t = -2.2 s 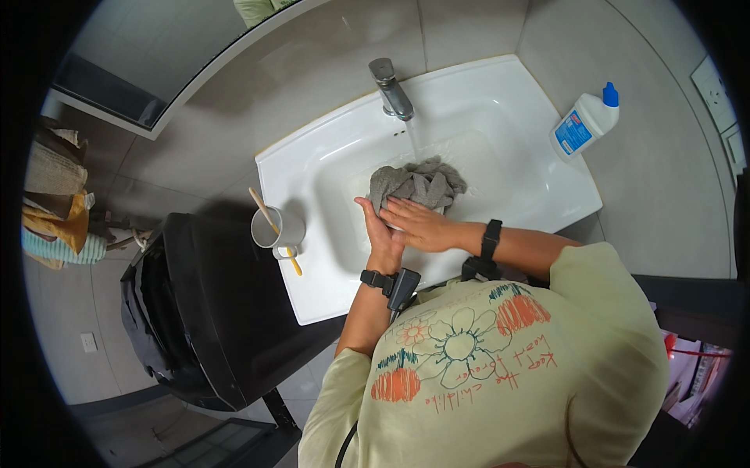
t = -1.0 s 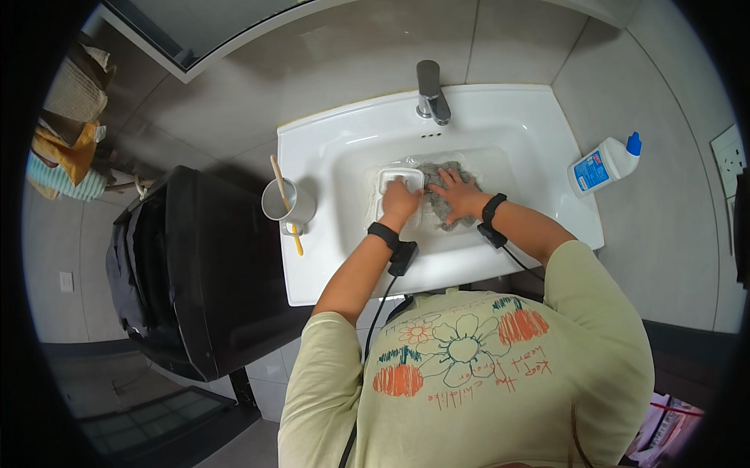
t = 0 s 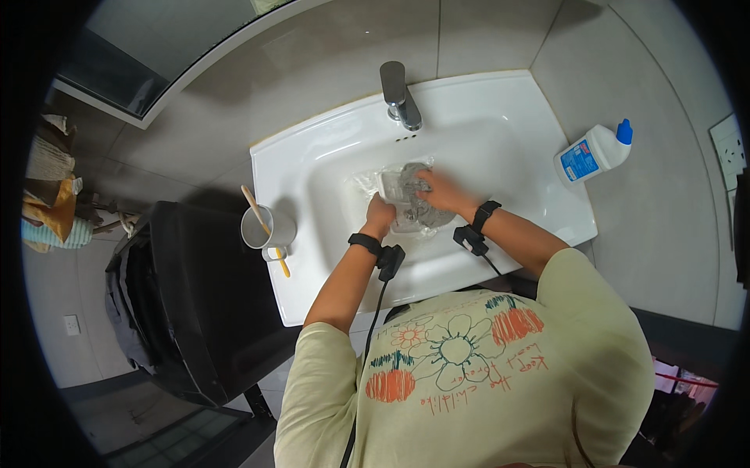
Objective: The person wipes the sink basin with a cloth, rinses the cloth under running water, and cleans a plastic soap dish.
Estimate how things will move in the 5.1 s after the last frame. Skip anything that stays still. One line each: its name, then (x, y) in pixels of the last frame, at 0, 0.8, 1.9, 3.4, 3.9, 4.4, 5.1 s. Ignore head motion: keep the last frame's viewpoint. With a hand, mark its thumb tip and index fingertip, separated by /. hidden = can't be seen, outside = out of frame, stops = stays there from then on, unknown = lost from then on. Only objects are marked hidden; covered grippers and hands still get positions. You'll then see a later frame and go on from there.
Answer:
gray cloth: (422, 197) (437, 183) (419, 219) (477, 194) (477, 194) (477, 194) (443, 196)
white plastic soap dish: (396, 197) (391, 201) (391, 166) (412, 196) (407, 201) (398, 216) (351, 236)
thin yellow soap piece: (282, 263) (282, 263) (282, 263) hidden (323, 272) (302, 289) (302, 289)
left hand: (392, 204)/(391, 196) (378, 212)/(375, 202) (384, 192)/(374, 172) (286, 262)/(277, 267) (328, 264)/(326, 276) (349, 227)/(348, 234) (329, 248)/(335, 246)
right hand: (418, 195)/(414, 177) (441, 192)/(435, 180) (409, 221)/(408, 211) (435, 188)/(434, 183) (434, 194)/(430, 194) (426, 209)/(419, 210) (446, 200)/(448, 180)

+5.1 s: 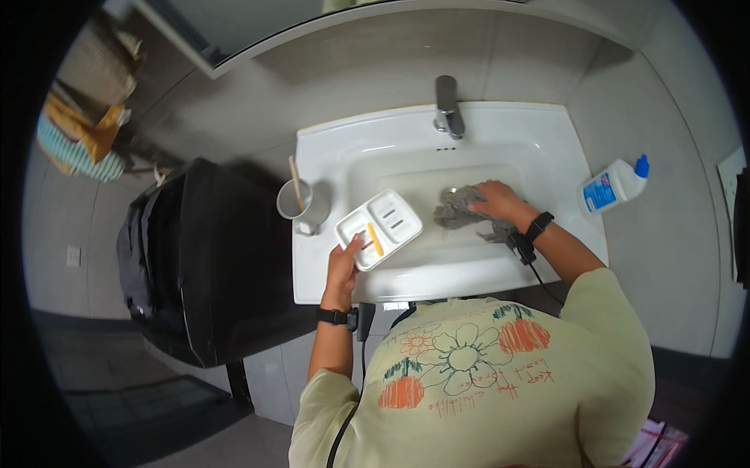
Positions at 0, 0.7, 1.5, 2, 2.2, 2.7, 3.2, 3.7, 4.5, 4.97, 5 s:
gray cloth: (471, 208) (474, 209) (456, 186) (484, 177) (494, 186) (475, 199) (476, 172) (477, 185) (466, 198) (476, 209) (476, 207)
white plastic soap dish: (379, 229) (326, 258) stops
left hand: (357, 235)/(362, 236) (297, 266)/(290, 272) (418, 162)/(439, 168) (460, 200)/(471, 205) (467, 218)/(466, 202) (450, 165)/(466, 166) (454, 167)/(479, 182) (490, 200)/(478, 166) (465, 208)/(459, 192) (483, 223)/(484, 198) (484, 223)/(482, 196)
right hand: (473, 213)/(478, 195) (487, 203)/(494, 190) (470, 168)/(462, 155) (506, 131)/(506, 123) (506, 167)/(514, 156) (454, 191)/(462, 170) (476, 146)/(468, 136) (473, 162)/(480, 156) (475, 195)/(474, 165) (491, 193)/(468, 176) (490, 192)/(469, 175)

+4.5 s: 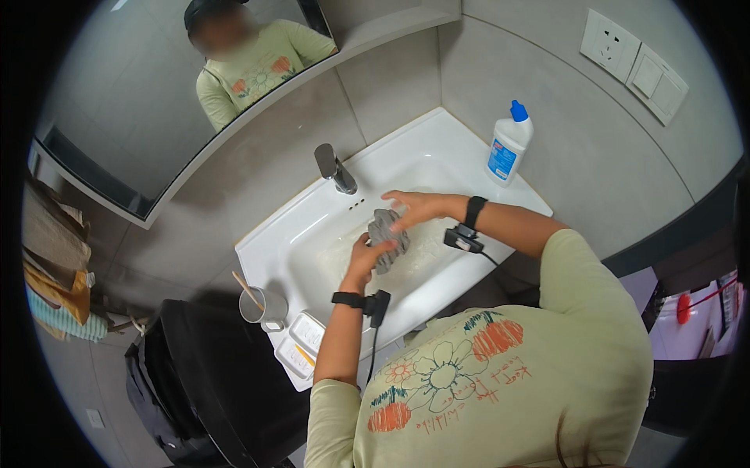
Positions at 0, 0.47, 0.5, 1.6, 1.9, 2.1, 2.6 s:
gray cloth: (388, 236) (398, 240) (398, 239) (376, 207) (384, 194) (378, 184) (399, 165)
left hand: (394, 245)/(384, 234) (408, 248)/(404, 227) (410, 248)/(402, 227) (383, 231)/(354, 205) (370, 210)/(368, 200) (353, 198)/(357, 190) (414, 212)/(373, 164)
right hand: (395, 229)/(383, 205) (407, 219)/(380, 218) (406, 219)/(380, 216) (390, 195)/(395, 201) (399, 177)/(384, 172) (403, 170)/(391, 161) (406, 149)/(392, 142)

